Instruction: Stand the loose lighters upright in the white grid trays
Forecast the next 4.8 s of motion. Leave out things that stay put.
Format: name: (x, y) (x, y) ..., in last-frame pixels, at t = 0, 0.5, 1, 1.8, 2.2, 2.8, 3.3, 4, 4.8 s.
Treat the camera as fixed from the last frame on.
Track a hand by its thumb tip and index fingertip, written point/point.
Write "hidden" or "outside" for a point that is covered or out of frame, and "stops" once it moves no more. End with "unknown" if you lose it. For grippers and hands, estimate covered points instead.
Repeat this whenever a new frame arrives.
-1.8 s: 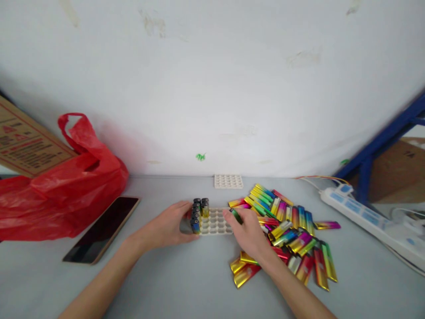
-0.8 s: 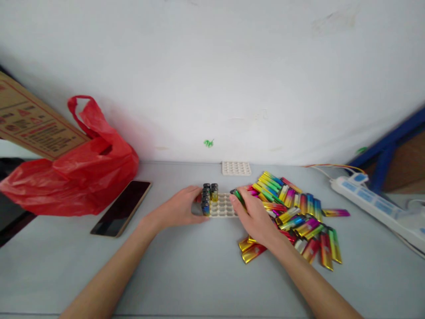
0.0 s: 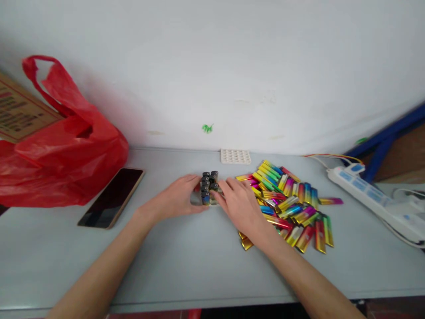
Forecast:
white grid tray: (215, 198) (224, 194) stops
silver and gold lighter: hidden (264, 189) (260, 179) (239, 185) (245, 186) (242, 190) (240, 190) (227, 194) (214, 193)
right hand: (213, 192)/(218, 191) (252, 190)/(253, 188) (250, 180)/(255, 177) (231, 186)/(233, 178) (236, 183)/(245, 203) (230, 188)/(242, 201) (230, 188)/(237, 199) (226, 191)/(227, 199) (247, 181)/(241, 179)

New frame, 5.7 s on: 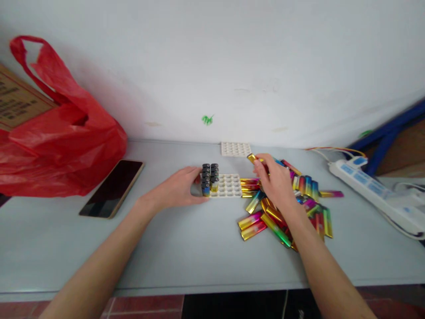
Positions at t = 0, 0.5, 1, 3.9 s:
red and gold lighter: (258, 162) (254, 177) (245, 188) (210, 189)
right hand: (253, 163)/(249, 162) (248, 163)/(247, 182) (228, 182)/(249, 201) (269, 181)/(266, 183)

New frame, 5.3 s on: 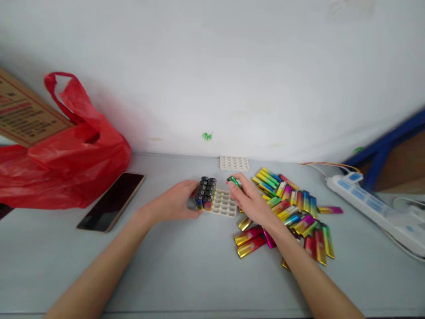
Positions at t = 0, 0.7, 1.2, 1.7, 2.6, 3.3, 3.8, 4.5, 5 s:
green and gold lighter: (235, 183) (237, 199) (235, 199) (230, 194) (222, 193) (218, 188) stops
magenta and gold lighter: hidden hidden hidden hidden hidden (252, 182) (251, 191) (244, 199) (240, 200)
right hand: (227, 181)/(229, 190) (226, 193)/(239, 207) (223, 192)/(234, 205) (224, 190)/(233, 203) (226, 195)/(225, 195) (246, 183)/(241, 180) (235, 186)/(239, 199) (227, 191)/(244, 211) (227, 194)/(240, 210)

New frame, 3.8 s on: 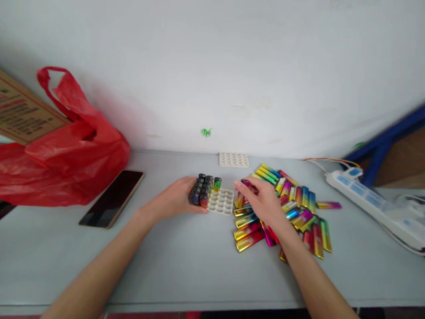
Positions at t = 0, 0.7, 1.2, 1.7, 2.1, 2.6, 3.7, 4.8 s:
magenta and gold lighter: (250, 186) (248, 195) (240, 199) (238, 193) (231, 190) (219, 192) (216, 188) (216, 188)
right hand: (234, 181)/(239, 194) (226, 187)/(243, 207) (226, 190)/(239, 205) (227, 186)/(233, 197) (224, 189)/(229, 198) (218, 192)/(220, 192) (261, 190)/(258, 187) (223, 184)/(230, 206)

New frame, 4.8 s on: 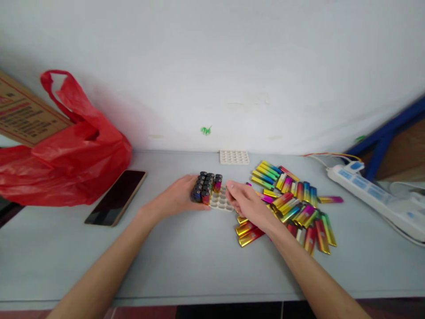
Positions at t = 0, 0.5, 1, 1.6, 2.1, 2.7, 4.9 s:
green and gold lighter: hidden (231, 196) (236, 193) (228, 196) (216, 189) stops
green and gold lighter: hidden hidden hidden hidden hidden (270, 171) (244, 189)
right hand: (224, 180)/(231, 202) (228, 185)/(235, 206) (232, 180)/(236, 203) (222, 187)/(227, 196) (217, 190)/(220, 194) (271, 173)/(266, 166) (231, 183)/(243, 200)

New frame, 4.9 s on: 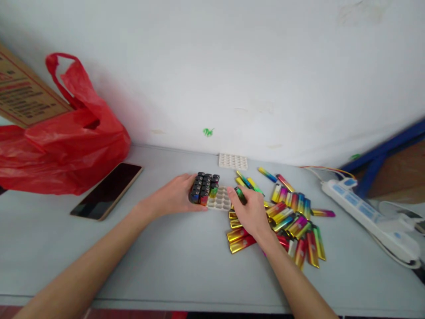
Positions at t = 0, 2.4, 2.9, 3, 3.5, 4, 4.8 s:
green and gold lighter: (240, 195) (213, 195) stops
blue and gold lighter: hidden (246, 183) (239, 185) (236, 190) (239, 188) (239, 194) (233, 192)
right hand: (228, 188)/(239, 206) (245, 183)/(243, 182) (238, 177)/(241, 188) (237, 177)/(236, 191) (227, 182)/(231, 198) (228, 190)/(236, 204) (227, 188)/(231, 202)

